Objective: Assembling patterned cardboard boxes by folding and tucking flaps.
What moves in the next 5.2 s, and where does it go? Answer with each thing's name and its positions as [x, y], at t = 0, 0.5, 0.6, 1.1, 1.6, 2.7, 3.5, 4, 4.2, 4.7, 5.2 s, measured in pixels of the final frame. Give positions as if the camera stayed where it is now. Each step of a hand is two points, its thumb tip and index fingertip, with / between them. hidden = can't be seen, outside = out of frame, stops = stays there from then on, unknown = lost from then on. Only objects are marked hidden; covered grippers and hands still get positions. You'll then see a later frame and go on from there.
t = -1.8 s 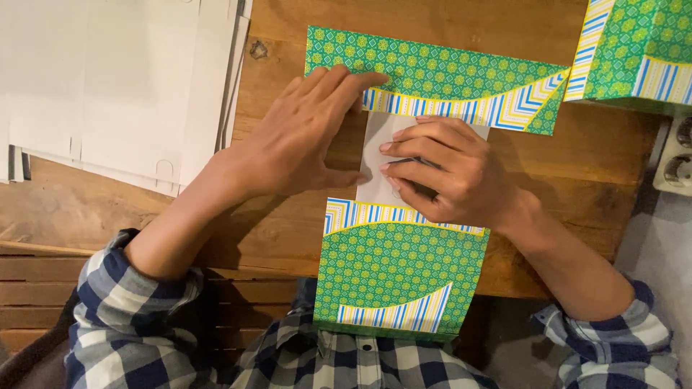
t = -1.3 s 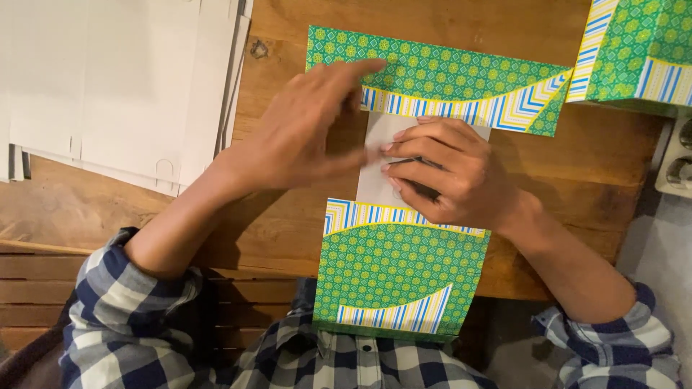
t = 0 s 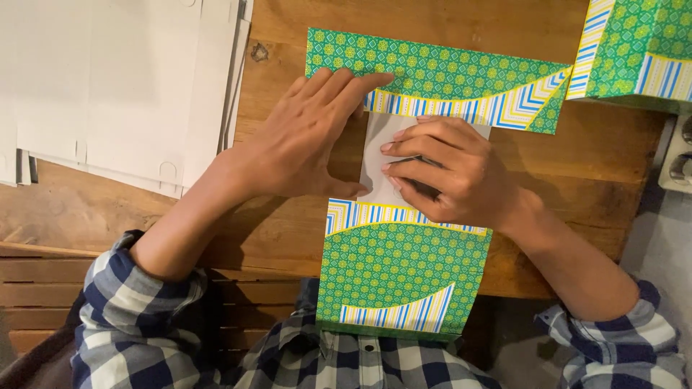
green patterned flat cardboard box blank: [417, 194] [418, 195] [420, 196] [419, 195] [419, 196] [421, 197] [419, 195] [418, 196] [419, 196] [426, 212] [429, 213]
left hand: [364, 194]/[387, 82] [368, 135]/[382, 73] [369, 135]/[381, 74] [365, 133]/[380, 76] [368, 162]/[383, 77] [369, 125]/[378, 69] [368, 163]/[380, 68] [361, 198]/[380, 76] [360, 198]/[390, 96] [369, 233]/[367, 116] [368, 175]/[368, 127]
right hand: [387, 171]/[387, 171] [387, 171]/[388, 171] [387, 172]/[389, 171] [386, 173]/[388, 171] [388, 172]/[388, 172] [388, 171]/[389, 172] [388, 171]/[390, 172] [388, 170]/[390, 171] [398, 177]/[396, 178] [517, 157]/[519, 187] [505, 150]/[528, 190]

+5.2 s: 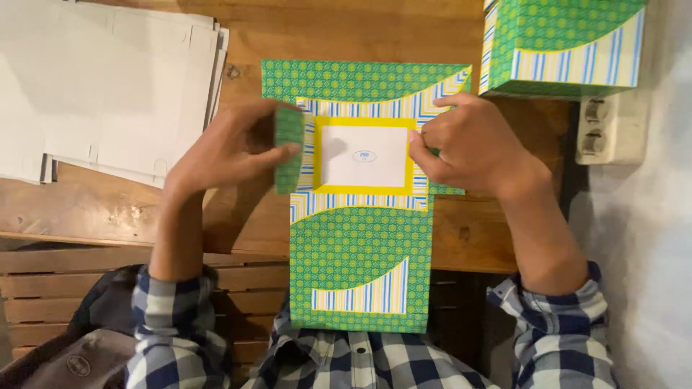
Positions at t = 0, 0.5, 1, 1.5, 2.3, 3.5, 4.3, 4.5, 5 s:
green patterned flat cardboard box blank: [362, 190] [274, 149] [284, 139] [296, 161] [287, 167] [313, 164] [309, 173] [317, 182] [327, 178]
left hand: [305, 160]/[305, 126] [143, 104]/[145, 119] [253, 273]/[289, 260] [321, 237]/[320, 191] [331, 216]/[347, 168] [357, 190]/[359, 188] [285, 233]/[289, 225] [334, 270]/[332, 260] [374, 240]/[372, 145]
right hand: [415, 133]/[441, 164] [393, 139]/[395, 144] [398, 118]/[373, 107] [416, 92]/[384, 110] [371, 151]/[378, 139] [382, 174]/[389, 122] [398, 163]/[388, 129] [382, 117]/[402, 117] [407, 109]/[409, 66]

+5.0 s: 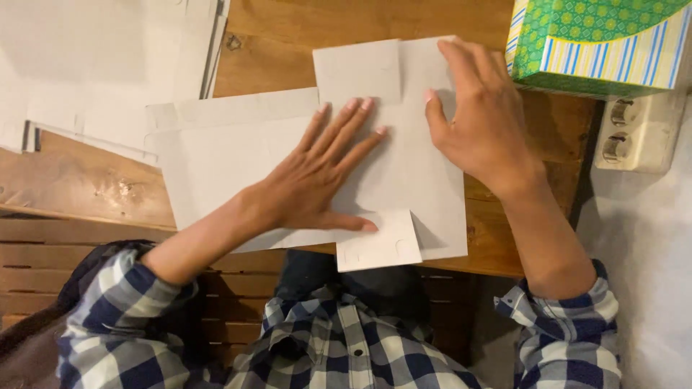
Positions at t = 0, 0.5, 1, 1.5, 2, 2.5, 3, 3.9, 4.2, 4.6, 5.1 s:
green patterned flat cardboard box blank: [335, 160] [328, 125] [322, 117] [321, 119] [319, 124] [317, 119] [308, 122] [286, 120] [289, 121] [290, 125] [292, 125]
left hand: [378, 231]/[387, 129] [372, 186]/[374, 76] [370, 173]/[372, 74] [375, 127]/[349, 33] [331, 51]/[298, 3] [336, 62]/[320, 17] [373, 162]/[376, 108] [344, 82]/[336, 27] [372, 171]/[372, 72] [371, 173]/[372, 73] [369, 177]/[370, 73]
right hand: [430, 94]/[439, 46] [415, 108]/[446, 50] [430, 92]/[446, 58] [424, 101]/[445, 58] [421, 100]/[441, 58] [414, 94]/[444, 36] [421, 73]/[406, 61] [358, 134]/[363, 91] [386, 104]/[385, 77] [387, 93]/[400, 78] [377, 60]/[412, 44]

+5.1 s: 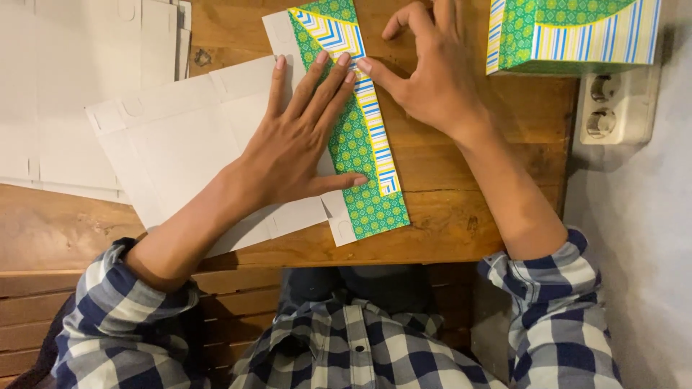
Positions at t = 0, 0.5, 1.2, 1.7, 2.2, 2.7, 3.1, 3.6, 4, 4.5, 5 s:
left hand: [372, 182]/[355, 73] [370, 180]/[354, 73] [371, 179]/[353, 105] [371, 186]/[355, 102] [370, 194]/[358, 102] [357, 152]/[359, 88] [354, 143]/[354, 73] [353, 144]/[352, 75] [355, 143]/[352, 75] [353, 144]/[352, 79] [353, 145]/[353, 72]
right hand: [359, 59]/[394, 36] [378, 136]/[386, 37] [385, 175]/[386, 39] [381, 155]/[381, 40] [371, 95]/[382, 30] [362, 55]/[380, 20] [373, 103]/[374, 15] [383, 177]/[371, 22] [370, 142]/[365, 18] [359, 88]/[373, 21] [360, 44]/[385, 4]

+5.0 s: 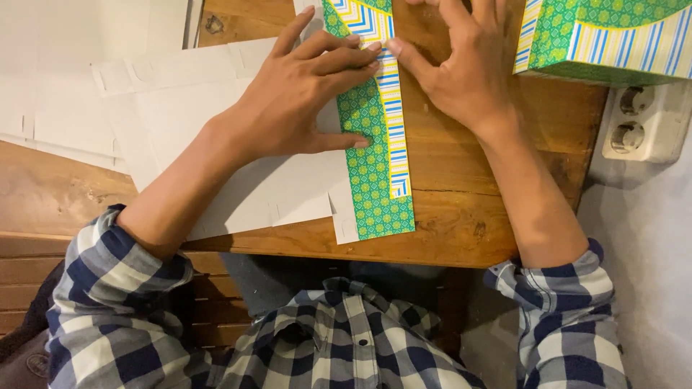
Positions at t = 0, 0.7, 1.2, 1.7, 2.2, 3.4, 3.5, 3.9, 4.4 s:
green patterned flat cardboard box blank: [290, 126] [290, 128] [288, 131] [287, 131] [287, 129] [289, 128] [288, 127] [287, 134] [296, 151]
left hand: [369, 143]/[380, 66] [367, 144]/[380, 67] [369, 148]/[378, 72] [368, 150]/[377, 76] [368, 147]/[379, 71] [368, 146]/[380, 72] [368, 145]/[380, 72] [298, 25]/outside [262, 264]/[236, 179]
right hand: [390, 38]/outside [392, 107]/[407, 7] [394, 160]/[399, 13] [397, 152]/[392, 26] [388, 59]/[399, 17] [396, 183]/[396, 25] [395, 183]/[393, 24] [392, 148]/[338, 128] [435, 106]/[431, 116]

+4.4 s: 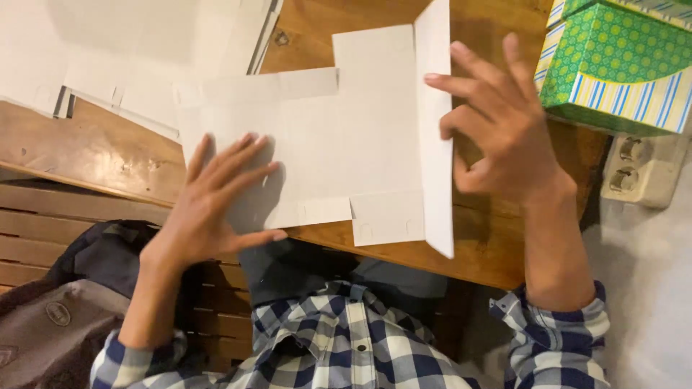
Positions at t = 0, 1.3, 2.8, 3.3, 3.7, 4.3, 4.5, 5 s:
green patterned flat cardboard box blank: [330, 146] [329, 134] [331, 91] [328, 94] [324, 94] [319, 99] stops
left hand: [282, 241]/[276, 162] [283, 75]/[303, 46] [369, 98]/[392, 63] [405, 163]/[425, 90] [403, 163]/[422, 90] [402, 168]/[421, 90] stops
right hand: [452, 126]/[447, 132] [449, 115]/[466, 109] [406, 137]/[414, 127] [435, 102]/[444, 98] [433, 66]/[454, 71] [418, 127]/[460, 45] [416, 144]/[457, 44] [405, 175]/[442, 54]

